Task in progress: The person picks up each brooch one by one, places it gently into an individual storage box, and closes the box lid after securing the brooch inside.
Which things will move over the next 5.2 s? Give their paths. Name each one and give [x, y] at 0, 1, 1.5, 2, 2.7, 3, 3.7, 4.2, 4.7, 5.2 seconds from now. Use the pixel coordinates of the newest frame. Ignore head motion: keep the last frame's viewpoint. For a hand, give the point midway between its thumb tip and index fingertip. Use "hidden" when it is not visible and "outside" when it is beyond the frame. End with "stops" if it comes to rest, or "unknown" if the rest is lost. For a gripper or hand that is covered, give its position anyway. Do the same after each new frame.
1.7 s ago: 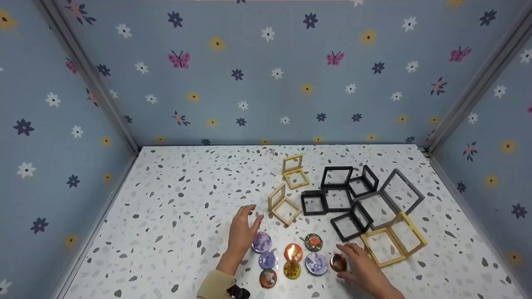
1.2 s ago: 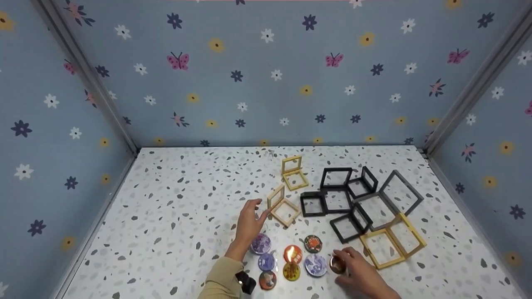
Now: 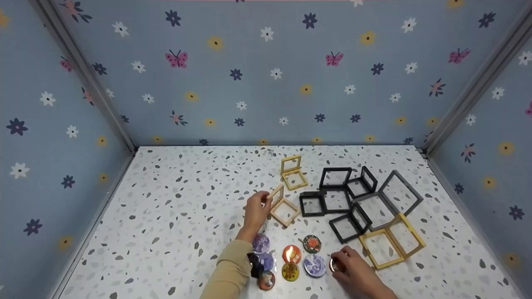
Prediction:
brown round brooch: [336, 264] [330, 255] [313, 244] [301, 230] [288, 219] [284, 217] stops
left hand: [266, 192] [263, 198] [262, 200] stops
right hand: [325, 260] [318, 252] [303, 240] [289, 225] [276, 215] [273, 215] [272, 216] [272, 216] [273, 215] [281, 210]

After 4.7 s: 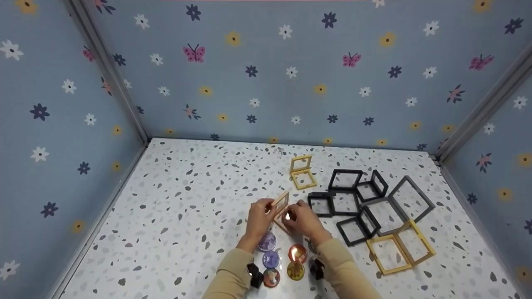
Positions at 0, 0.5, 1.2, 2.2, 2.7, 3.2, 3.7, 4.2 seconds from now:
left hand: [269, 200] [270, 200] [270, 200] [280, 211] [284, 221] stops
right hand: [280, 212] [289, 209] [294, 216] [294, 218] [293, 218] [293, 217] [293, 217] [297, 212]

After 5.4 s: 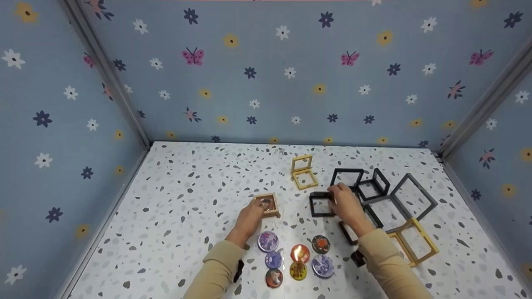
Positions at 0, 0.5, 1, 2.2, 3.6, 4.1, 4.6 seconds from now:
light wood-colored display box: [267, 205] [257, 203] [247, 199] [222, 197] hidden hidden [201, 200]
brown round brooch: [267, 204] [257, 201] [247, 198] [222, 197] hidden hidden [200, 199]
small black display box: [322, 204] [323, 204] [322, 204] [312, 211] [300, 223] stops
left hand: [255, 206] [245, 202] [234, 199] [208, 199] unknown
right hand: [322, 192] [325, 190] [324, 190] [314, 199] [302, 211] stops

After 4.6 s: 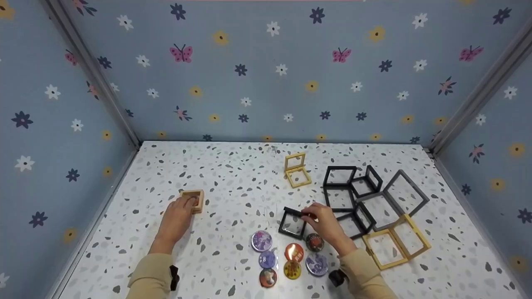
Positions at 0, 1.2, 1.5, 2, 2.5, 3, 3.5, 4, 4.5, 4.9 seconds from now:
small blue-purple round brooch: [267, 259] [267, 259] [267, 259] [267, 259] [271, 258] [271, 259] [274, 248] [284, 232] [290, 225] [293, 223]
left hand: [190, 201] [246, 246] [258, 254] [267, 256] [264, 255] [260, 255] [268, 243] [279, 228] [284, 220] [286, 218]

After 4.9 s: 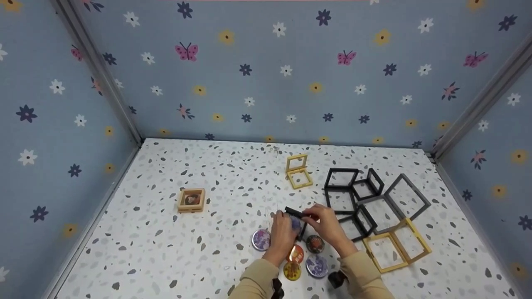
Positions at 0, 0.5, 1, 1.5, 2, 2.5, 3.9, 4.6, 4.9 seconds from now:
left hand: [287, 219] [289, 219] [282, 223] [277, 227] [276, 227] [276, 227] [282, 228] [279, 227] [273, 224]
right hand: [296, 212] [296, 212] [296, 212] [295, 215] [292, 225] [290, 231] [297, 213] [302, 175] [301, 164]

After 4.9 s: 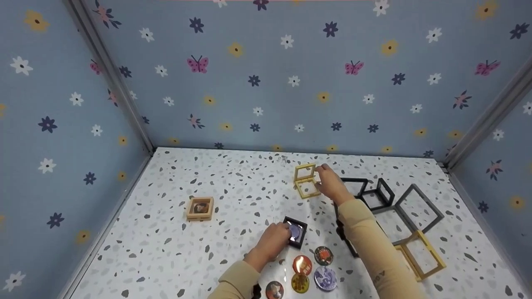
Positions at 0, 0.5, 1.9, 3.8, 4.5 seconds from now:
small black display box: [294, 232] [280, 227] [241, 215] hidden [231, 209]
small blue-purple round brooch: [294, 231] [280, 226] [241, 215] hidden [232, 208]
small yellow display box: [307, 181] [306, 181] [303, 187] [302, 219] [302, 224]
left hand: [281, 234] [268, 230] [230, 218] unknown
right hand: [309, 173] [305, 166] [304, 174] [306, 206] [306, 210]

